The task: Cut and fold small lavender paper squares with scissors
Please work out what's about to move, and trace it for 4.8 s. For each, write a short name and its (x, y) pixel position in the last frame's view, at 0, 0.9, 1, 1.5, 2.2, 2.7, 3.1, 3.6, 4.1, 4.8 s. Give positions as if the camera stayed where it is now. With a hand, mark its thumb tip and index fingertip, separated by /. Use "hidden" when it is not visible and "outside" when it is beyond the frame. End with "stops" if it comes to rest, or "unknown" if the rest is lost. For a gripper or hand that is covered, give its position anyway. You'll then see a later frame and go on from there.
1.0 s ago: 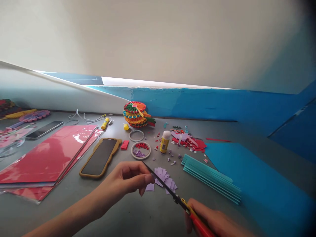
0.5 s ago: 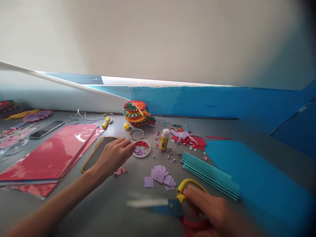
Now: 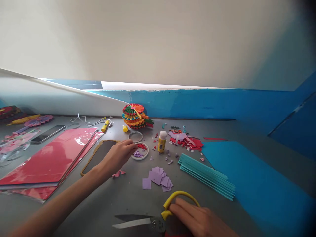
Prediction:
scissors with yellow and red handles: (162, 224) (163, 231) (165, 231) (160, 234) (156, 236) stops
small lavender paper square: (147, 184) (147, 184) (147, 184) (147, 184) (150, 175) (147, 176) (147, 173) (147, 169) (150, 173) (155, 191)
left hand: (137, 149)/(138, 151) (162, 151)/(162, 151) (153, 153)/(158, 155) (148, 184)/(147, 181) (147, 174)/(148, 174) (145, 173)/(144, 174) (145, 171)/(145, 172) (144, 168)/(143, 168) (149, 172)/(150, 173) (159, 192)/(161, 191)
right hand: (176, 231)/(166, 215) (174, 230)/(168, 223) (170, 228)/(168, 224) outside/(160, 232) (175, 191)/(167, 187) (162, 181)/(151, 173) (162, 182)/(151, 172) (163, 181)/(151, 174) (178, 158)/(166, 153) (170, 197)/(154, 193)

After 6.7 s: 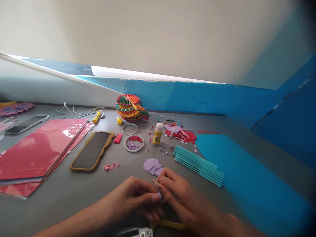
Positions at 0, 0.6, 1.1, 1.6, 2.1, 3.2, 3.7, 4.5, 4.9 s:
small lavender paper square: (159, 196) (162, 201) (162, 199) (163, 205) (163, 207) (164, 212) (156, 183) (154, 184) (153, 185)
left hand: (163, 195)/(164, 205) (163, 200)/(168, 210) (163, 197)/(169, 210) (165, 202)/(170, 215) (163, 203)/(168, 219) (166, 207)/(168, 227) (158, 183)/(156, 200) (157, 182)/(154, 198) (156, 182)/(153, 197)
right hand: (161, 187)/(161, 200) (161, 189)/(164, 212) (162, 186)/(161, 200) (162, 190)/(160, 205) (161, 191)/(159, 209) (160, 198)/(164, 212) (164, 186)/(158, 187) (171, 202)/(156, 189) (170, 206)/(154, 191)

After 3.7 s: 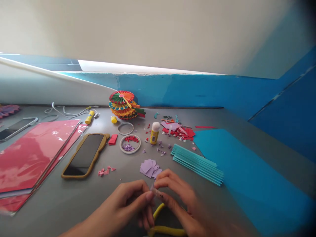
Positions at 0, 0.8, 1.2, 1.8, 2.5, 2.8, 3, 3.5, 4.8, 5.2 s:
small lavender paper square: (153, 190) (151, 192) (150, 193) (150, 196) (151, 197) (151, 195) (150, 197) (150, 198) (159, 211) (161, 226)
left hand: (154, 191)/(153, 208) (153, 190)/(151, 206) (152, 190)/(150, 206) (152, 198)/(149, 214) (153, 198)/(154, 209) (154, 199)/(153, 211) (154, 199)/(152, 212) (155, 195)/(152, 213) (161, 211)/(162, 227) (167, 225)/outside
right hand: (161, 193)/(155, 195) (169, 213)/(153, 198) (168, 217)/(151, 198) (164, 208)/(150, 200) (170, 211)/(154, 197) (168, 221)/(152, 198) (169, 221)/(151, 199) (171, 219)/(151, 201) (160, 199)/(166, 219) (161, 212)/(163, 233)

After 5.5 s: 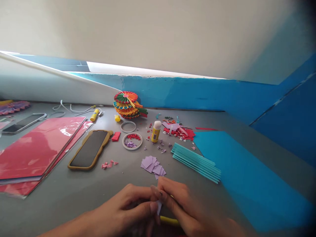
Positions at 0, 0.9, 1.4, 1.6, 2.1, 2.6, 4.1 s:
small lavender paper square: (159, 207) (154, 189) (151, 188) (150, 186) (153, 186) (157, 193) (158, 191)
left hand: (162, 202)/(163, 224) (157, 188)/(150, 208) (152, 186)/(147, 203) (153, 185)/(149, 200) (153, 177)/(156, 198) (157, 184)/(155, 212) (159, 190)/(162, 213)
right hand: (161, 195)/(163, 211) (165, 191)/(157, 198) (171, 198)/(152, 192) (174, 209)/(152, 198) (167, 200)/(154, 183) (162, 196)/(163, 206) (162, 183)/(162, 201)

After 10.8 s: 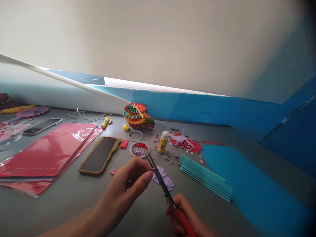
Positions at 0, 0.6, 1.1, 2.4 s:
scissors with yellow and red handles: (171, 201) (175, 200) (185, 177) (154, 235)
small lavender paper square: (153, 171) (152, 171) (143, 156) hidden
left hand: (151, 172)/(150, 178) (153, 168)/(150, 179) (142, 158)/(142, 160) (155, 153)/(156, 156)
right hand: (163, 204)/(166, 212) (172, 216)/(174, 211) (180, 182)/(180, 192) outside/(155, 226)

